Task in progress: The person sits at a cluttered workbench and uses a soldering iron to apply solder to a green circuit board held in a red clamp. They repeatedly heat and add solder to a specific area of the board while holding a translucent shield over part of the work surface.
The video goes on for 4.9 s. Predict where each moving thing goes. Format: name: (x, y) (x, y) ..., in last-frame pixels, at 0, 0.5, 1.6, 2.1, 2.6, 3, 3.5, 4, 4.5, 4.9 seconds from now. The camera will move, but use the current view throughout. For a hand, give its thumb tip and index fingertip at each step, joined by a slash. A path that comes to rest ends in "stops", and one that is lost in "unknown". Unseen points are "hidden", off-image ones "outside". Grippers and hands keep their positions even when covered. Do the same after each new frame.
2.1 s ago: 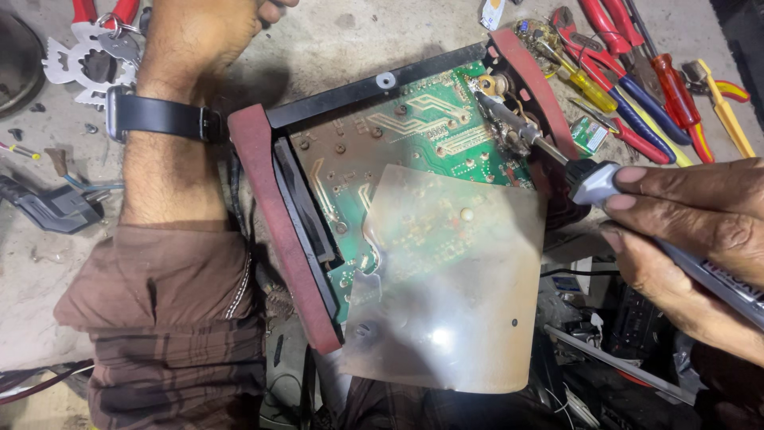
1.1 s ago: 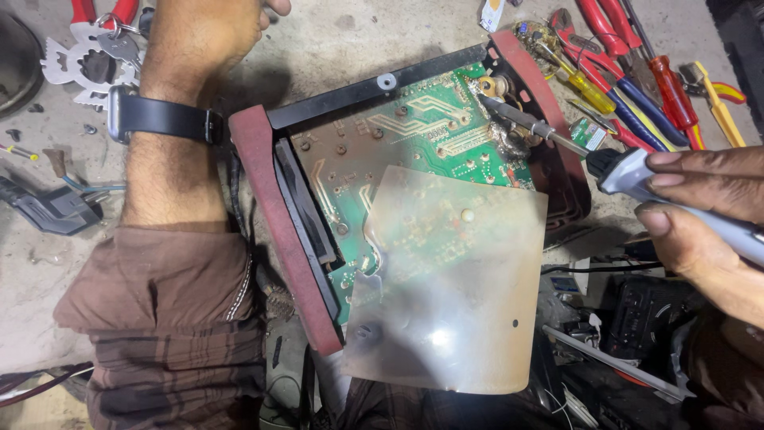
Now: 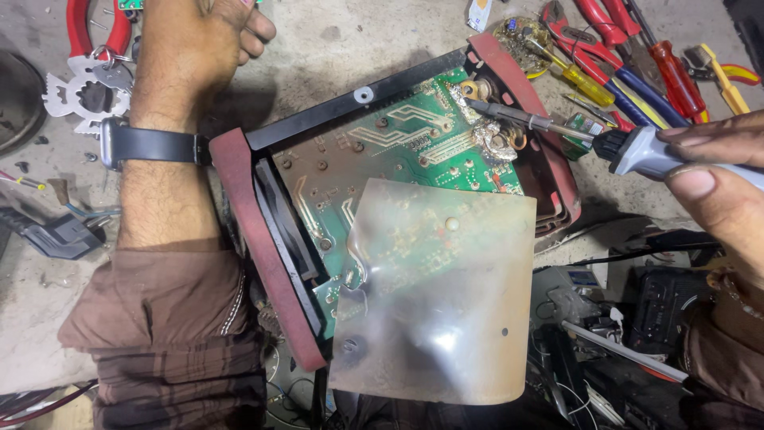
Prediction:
soldering iron with pale blue handle: (636, 152) (634, 141) (636, 138) (640, 126) (649, 110) (655, 105) stops
right hand: (683, 173)/(689, 156) (684, 161)/(688, 150) (676, 171)/(685, 148) (689, 138)/(685, 126) (709, 113)/(693, 111) (716, 114)/(693, 109) (724, 107)/(705, 103) (722, 107)/(708, 100) (723, 104)/(706, 99) (722, 110)/(710, 104)

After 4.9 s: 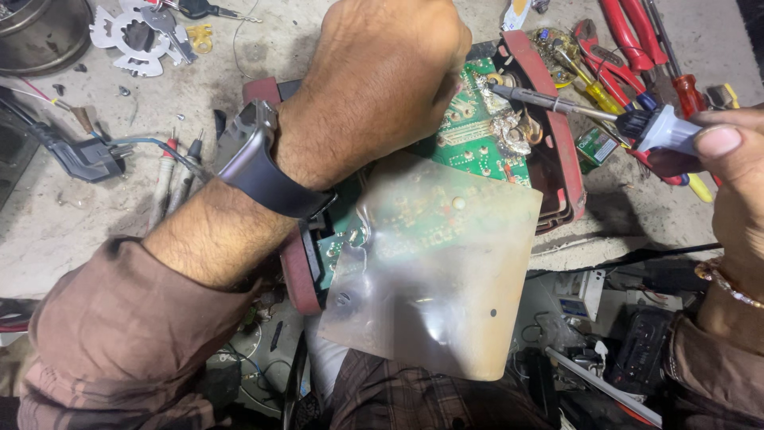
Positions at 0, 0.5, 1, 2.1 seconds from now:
left hand: (433, 73)/(432, 65) (432, 88)/(444, 77) (438, 88)/(448, 79) (449, 79)/(464, 70)
right hand: (716, 146)/(707, 141) (707, 151)/(702, 140) (703, 149)/(701, 143) (700, 152)/(700, 146)

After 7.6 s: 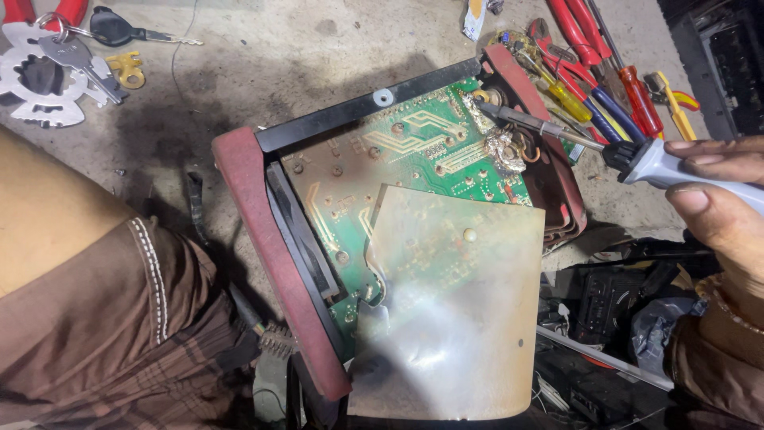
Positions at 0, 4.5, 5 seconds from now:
soldering iron with pale blue handle: (647, 162) (623, 163) (602, 167)
right hand: (686, 194)/(699, 180) (649, 200)/(662, 171) (631, 220)/(637, 199)

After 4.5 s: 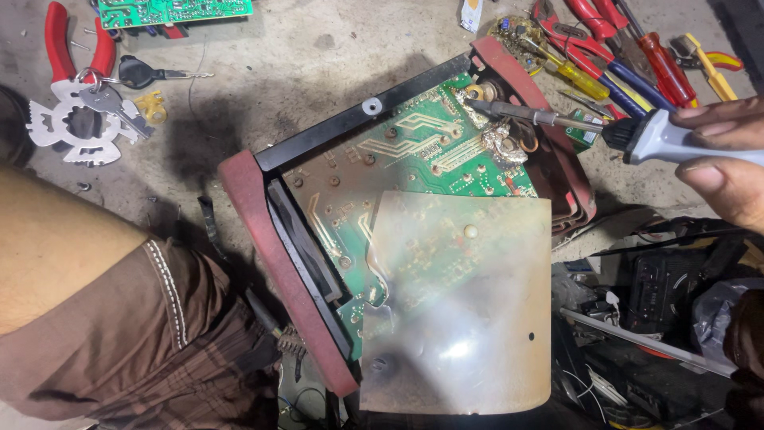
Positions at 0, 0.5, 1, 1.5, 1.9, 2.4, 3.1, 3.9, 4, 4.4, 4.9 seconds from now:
soldering iron with pale blue handle: (651, 137) (629, 143) (638, 134) (710, 66) (694, 110) (677, 111) (675, 109) (672, 118) (672, 121) (667, 107) (661, 98)
right hand: (683, 175)/(697, 141) (667, 198)/(672, 174) (690, 182)/(684, 164) (740, 106)/(708, 105) (745, 146)/(740, 116) (704, 135)/(739, 120) (713, 131)/(727, 100) (704, 150)/(723, 123) (689, 148)/(714, 121) (699, 129)/(715, 102) (703, 125)/(708, 91)

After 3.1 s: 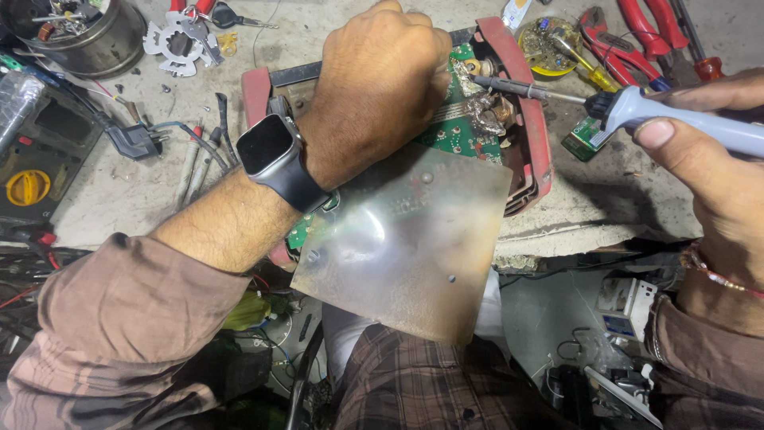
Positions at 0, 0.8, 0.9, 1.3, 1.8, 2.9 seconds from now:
left hand: (432, 75)/(424, 70) (434, 86)/(436, 75) (434, 87)/(440, 77) (425, 88)/(438, 78) (427, 91)/(447, 75) (454, 82)/(461, 62)
right hand: (650, 133)/(679, 109) (640, 152)/(669, 129) (627, 148)/(660, 127) (650, 136)/(674, 111) (659, 134)/(679, 104) (664, 132)/(677, 108)

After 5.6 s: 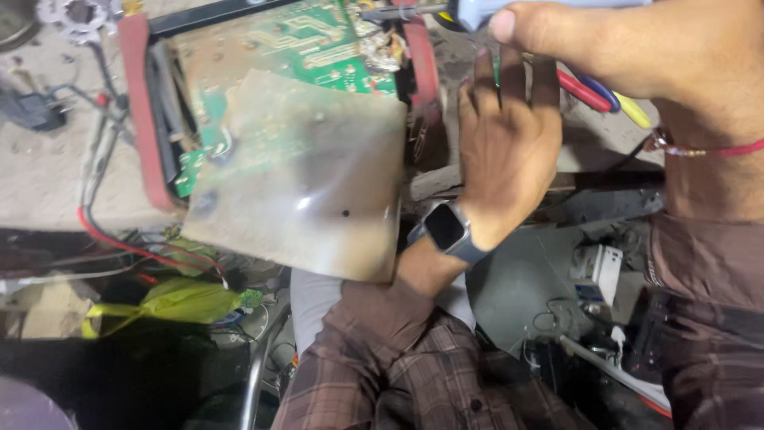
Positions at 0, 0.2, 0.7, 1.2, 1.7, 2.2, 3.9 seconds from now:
soldering iron with pale blue handle: (480, 10) (485, 1) outside outside (522, 6) (533, 8) (519, 12)
left hand: (533, 132)/(520, 82) (520, 96)/(507, 61) (493, 397)/(490, 354) unknown
right hand: (501, 21)/(499, 1) (504, 23)/outside (518, 13)/outside (523, 22)/outside (555, 26)/outside (563, 27)/(583, 8) (549, 39)/(564, 3)

